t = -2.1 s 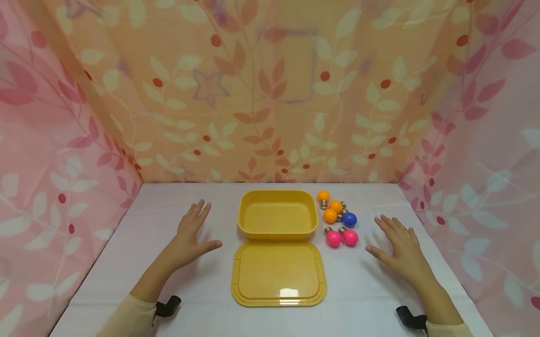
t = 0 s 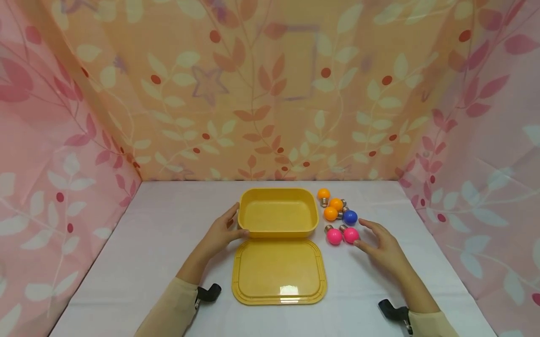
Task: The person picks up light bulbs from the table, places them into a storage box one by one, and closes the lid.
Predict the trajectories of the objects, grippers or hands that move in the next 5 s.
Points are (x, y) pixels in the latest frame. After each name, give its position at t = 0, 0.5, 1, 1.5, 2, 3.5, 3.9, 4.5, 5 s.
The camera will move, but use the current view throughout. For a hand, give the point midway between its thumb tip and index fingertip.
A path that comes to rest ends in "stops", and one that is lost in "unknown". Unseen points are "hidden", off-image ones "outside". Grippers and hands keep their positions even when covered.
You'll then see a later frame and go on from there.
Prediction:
pink light bulb: (350, 235) (350, 235) (350, 236) (352, 235) (355, 228) (316, 194) (301, 191) (280, 192) (263, 200)
right hand: (356, 232) (354, 233) (351, 237) (354, 237) (359, 230) (317, 195) (300, 192) (280, 191) (263, 200)

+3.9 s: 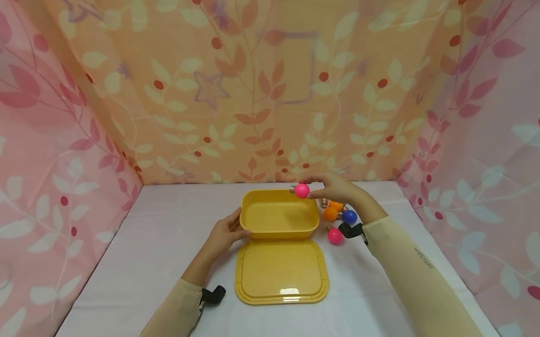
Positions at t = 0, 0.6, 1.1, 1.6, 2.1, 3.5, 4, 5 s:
pink light bulb: (301, 191) (280, 193) (264, 200) (257, 206) (256, 208) (260, 213) stops
right hand: (301, 192) (281, 192) (264, 200) (257, 206) (256, 206) (285, 206) (299, 221) (322, 220)

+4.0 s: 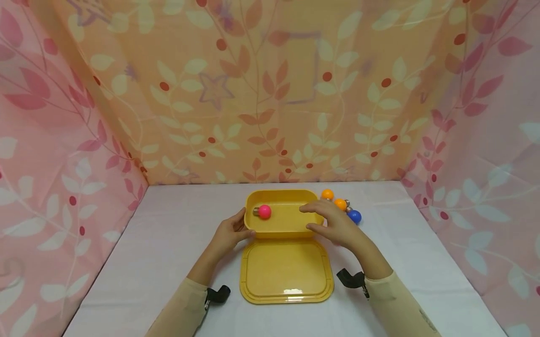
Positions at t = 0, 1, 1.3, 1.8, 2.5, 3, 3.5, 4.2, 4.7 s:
pink light bulb: (339, 237) (339, 237) (339, 237) (339, 237) (339, 236) (337, 235) (337, 232) (338, 221) (336, 216)
right hand: (303, 220) (326, 219) (332, 223) (336, 229) (337, 235) (336, 237) (337, 233) (340, 224) (339, 218)

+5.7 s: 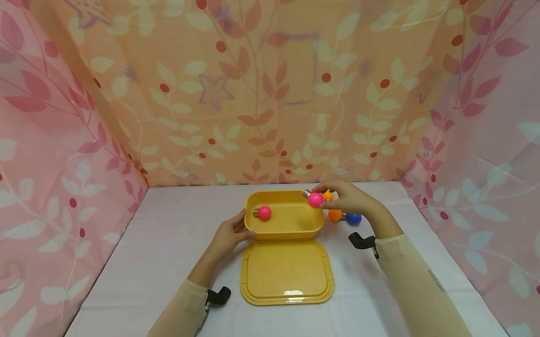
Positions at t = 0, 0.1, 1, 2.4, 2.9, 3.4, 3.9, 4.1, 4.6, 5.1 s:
pink light bulb: (315, 199) (311, 198) (287, 192) (274, 209) (277, 205) stops
right hand: (315, 202) (311, 200) (287, 193) (274, 207) (273, 202) (285, 190) (310, 197) (317, 199) (330, 201) (344, 196)

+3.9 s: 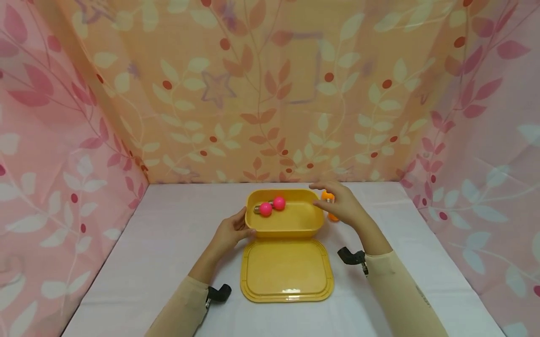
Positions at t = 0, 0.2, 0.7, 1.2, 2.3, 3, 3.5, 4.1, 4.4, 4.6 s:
blue light bulb: (354, 217) (354, 217) (354, 217) (354, 217) (354, 217) (354, 216) (355, 216) (361, 211) (363, 207) (362, 203)
right hand: (311, 196) (318, 198) (331, 200) (345, 195) (355, 208) (354, 216) (355, 217) (361, 212) (363, 208) (363, 204)

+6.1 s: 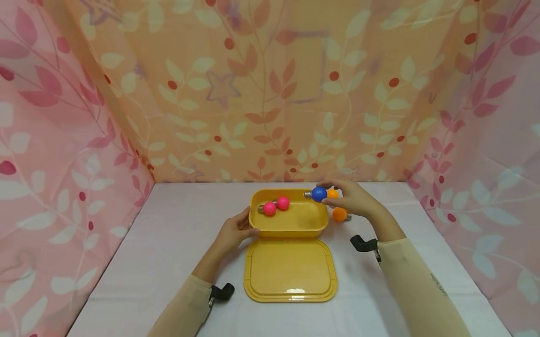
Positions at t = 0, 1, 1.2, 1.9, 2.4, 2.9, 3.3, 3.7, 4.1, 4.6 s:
blue light bulb: (318, 194) (288, 195) (285, 199) (279, 210) (282, 215) (282, 226) stops
right hand: (318, 195) (288, 195) (285, 200) (279, 210) (278, 213) (287, 202) (297, 198) (305, 204) (311, 206) (328, 200)

